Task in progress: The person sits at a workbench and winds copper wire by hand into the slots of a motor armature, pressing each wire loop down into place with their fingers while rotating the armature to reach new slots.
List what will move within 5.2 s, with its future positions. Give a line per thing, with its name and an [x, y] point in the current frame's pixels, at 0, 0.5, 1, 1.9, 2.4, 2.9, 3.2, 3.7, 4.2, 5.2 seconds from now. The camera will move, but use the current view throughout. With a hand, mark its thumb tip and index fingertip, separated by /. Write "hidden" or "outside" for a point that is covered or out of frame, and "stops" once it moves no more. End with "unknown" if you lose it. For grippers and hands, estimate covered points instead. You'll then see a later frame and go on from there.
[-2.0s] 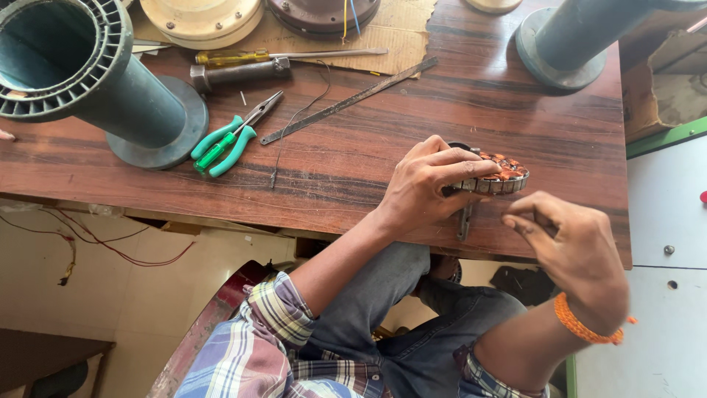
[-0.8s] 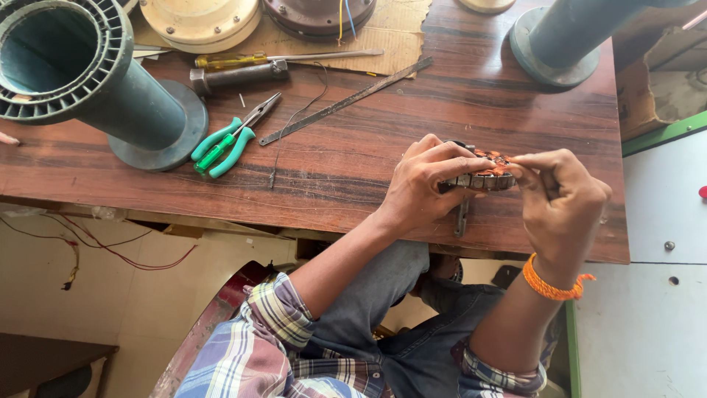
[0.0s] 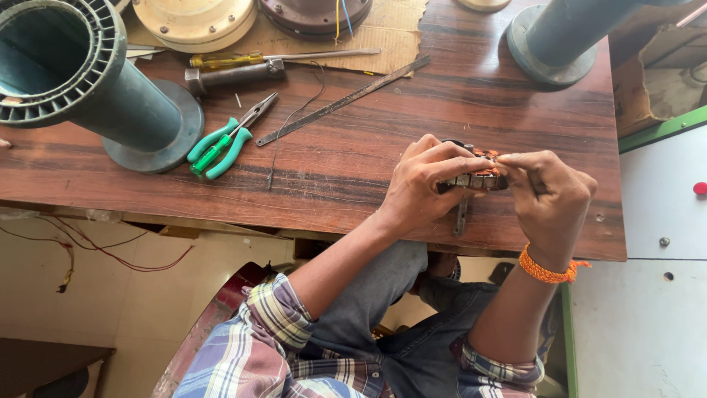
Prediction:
left hand: [481, 195]/[492, 162] [480, 205]/[485, 163] [490, 196]/[489, 160] [456, 160]/[471, 153] [486, 194]/[499, 159] [480, 190]/[481, 159] [484, 190]/[477, 160] [466, 150]/[482, 149] [498, 168]/[493, 150] [462, 163]/[478, 157]
right hand: [503, 158]/[509, 159] [506, 168]/[515, 170] [505, 151]/[511, 152] [462, 203]/[467, 193] [499, 212]/[495, 202] [494, 161]/[506, 161] [496, 154]/[504, 154] [503, 145]/[518, 150] [503, 150]/[514, 155] [478, 198]/[489, 191]

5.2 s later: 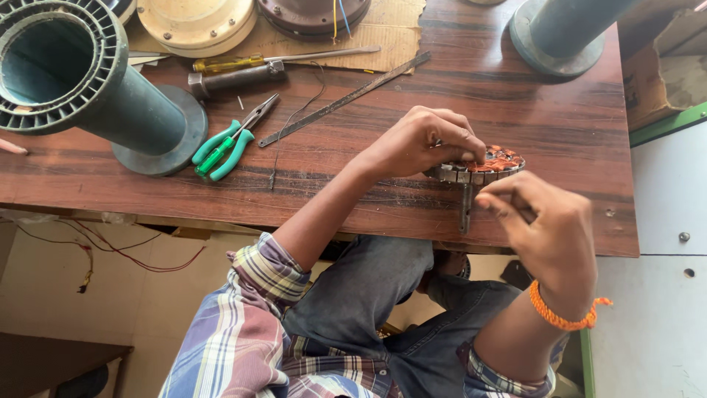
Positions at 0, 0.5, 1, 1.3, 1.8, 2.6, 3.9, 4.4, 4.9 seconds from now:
left hand: [468, 159]/[484, 153] [468, 152]/[480, 138] [479, 191]/[495, 153] [471, 192]/[487, 156] [494, 157]/[487, 144] [461, 156]/[477, 150] [491, 194]/[493, 161] [503, 176]/[482, 159] [475, 154]/[488, 143]
right hand: [485, 195]/[495, 188] [472, 209]/[472, 204] [520, 192]/[522, 187] [499, 167]/[508, 166] [500, 134]/[521, 142] [462, 203]/[468, 199] [512, 179]/[517, 176] [512, 140]/[520, 138] [490, 176]/[506, 168]

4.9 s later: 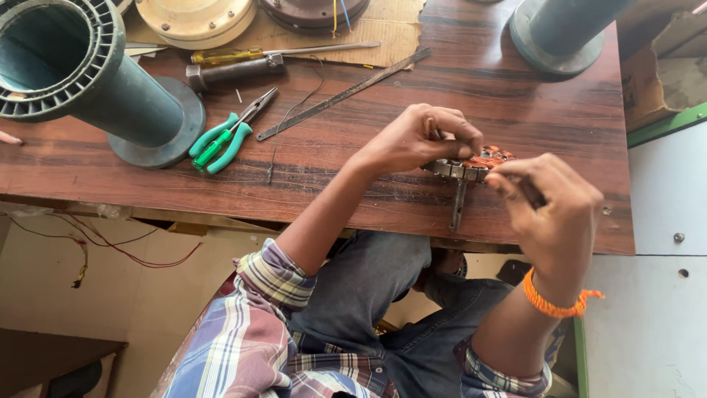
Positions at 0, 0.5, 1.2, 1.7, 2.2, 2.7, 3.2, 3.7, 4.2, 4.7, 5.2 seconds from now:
copper-wound motor armature: [473, 166] [479, 164] [487, 171] [482, 168] [481, 168] [475, 164] [480, 166] [487, 171] [485, 169] [484, 166] [477, 165]
left hand: [475, 153]/[488, 142] [478, 162]/[491, 143] [486, 196]/[497, 161] [506, 179]/[482, 163] [512, 170]/[497, 159] [482, 154]/[498, 149] [465, 153]/[483, 151] [492, 195]/[506, 156] [490, 194]/[506, 157] [506, 162]/[486, 153] [466, 155]/[481, 147]
right hand: [489, 174]/[505, 167] [486, 210]/[482, 203] [516, 186]/[530, 185] [509, 145]/[526, 153] [516, 132]/[535, 148] [500, 163]/[512, 161] [475, 198]/[476, 187] [513, 214]/[506, 205] [519, 166]/[530, 165] [511, 135]/[528, 141] [486, 184]/[496, 177]

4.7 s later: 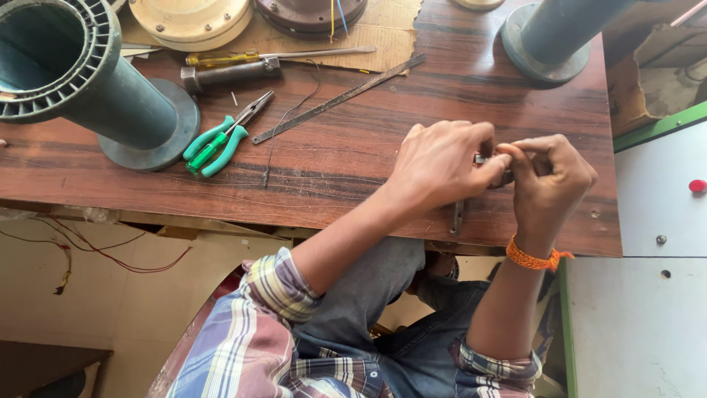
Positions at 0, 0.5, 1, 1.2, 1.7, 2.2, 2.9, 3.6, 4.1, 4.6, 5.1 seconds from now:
copper-wound motor armature: [475, 170] [469, 169] [478, 173] [480, 174] [487, 180] [473, 183] stops
left hand: [497, 166]/[477, 157] [459, 159]/[473, 152] [462, 164]/[479, 160] [465, 163]/[485, 159] [489, 207]/[499, 172] [466, 209]/[481, 174] [499, 173]/[503, 167] [477, 192]/[489, 164] [480, 205]/[485, 174] [484, 207]/[487, 171] [492, 164]/[495, 158]
right hand: [501, 141]/[518, 146] [478, 188]/[488, 181] [474, 197]/[475, 189] [478, 217]/[479, 208] [523, 218]/[524, 208] [501, 179]/[513, 180] [502, 159]/[516, 166] [466, 234]/[464, 227] [515, 206]/[522, 200] [503, 166]/[510, 167] [499, 153]/[512, 155]

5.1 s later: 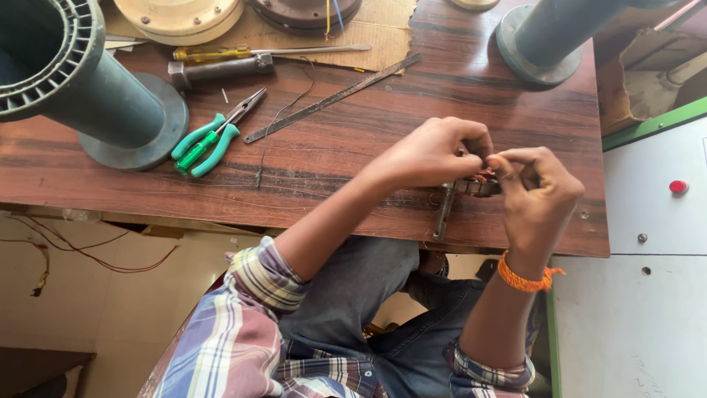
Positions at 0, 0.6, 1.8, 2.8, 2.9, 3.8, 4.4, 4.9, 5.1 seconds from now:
left hand: [484, 163]/[487, 157] [456, 165]/[470, 157] [464, 197]/[480, 163] [467, 157]/[482, 149] [461, 158]/[479, 151] [468, 193]/[474, 153] [468, 194]/[481, 155] [466, 193]/[480, 150] [459, 192]/[475, 159]
right hand: [492, 152]/[504, 154] [462, 215]/[464, 206] [494, 165]/[499, 164] [490, 186]/[495, 191] [486, 193]/[486, 201] [481, 219]/[475, 212] [511, 180]/[512, 171] [477, 226]/[466, 220] [502, 212]/[497, 202]

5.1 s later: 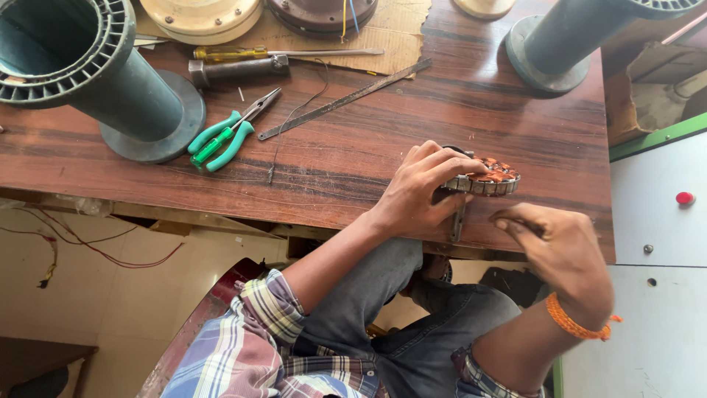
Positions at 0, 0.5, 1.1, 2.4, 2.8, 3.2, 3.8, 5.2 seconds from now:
left hand: [466, 198]/[482, 165] [466, 197]/[478, 166] [495, 175]/[472, 160] [475, 204]/[489, 163] [479, 198]/[496, 166] [480, 200]/[493, 164] [500, 162]/[498, 155] [485, 206]/[478, 168]
right hand: [508, 219]/[503, 209] [505, 167]/[510, 164] [501, 145]/[510, 147] [474, 213]/[477, 207] [523, 186]/[533, 191] [502, 157]/[511, 161] [503, 150]/[517, 153] [465, 234]/[466, 234]

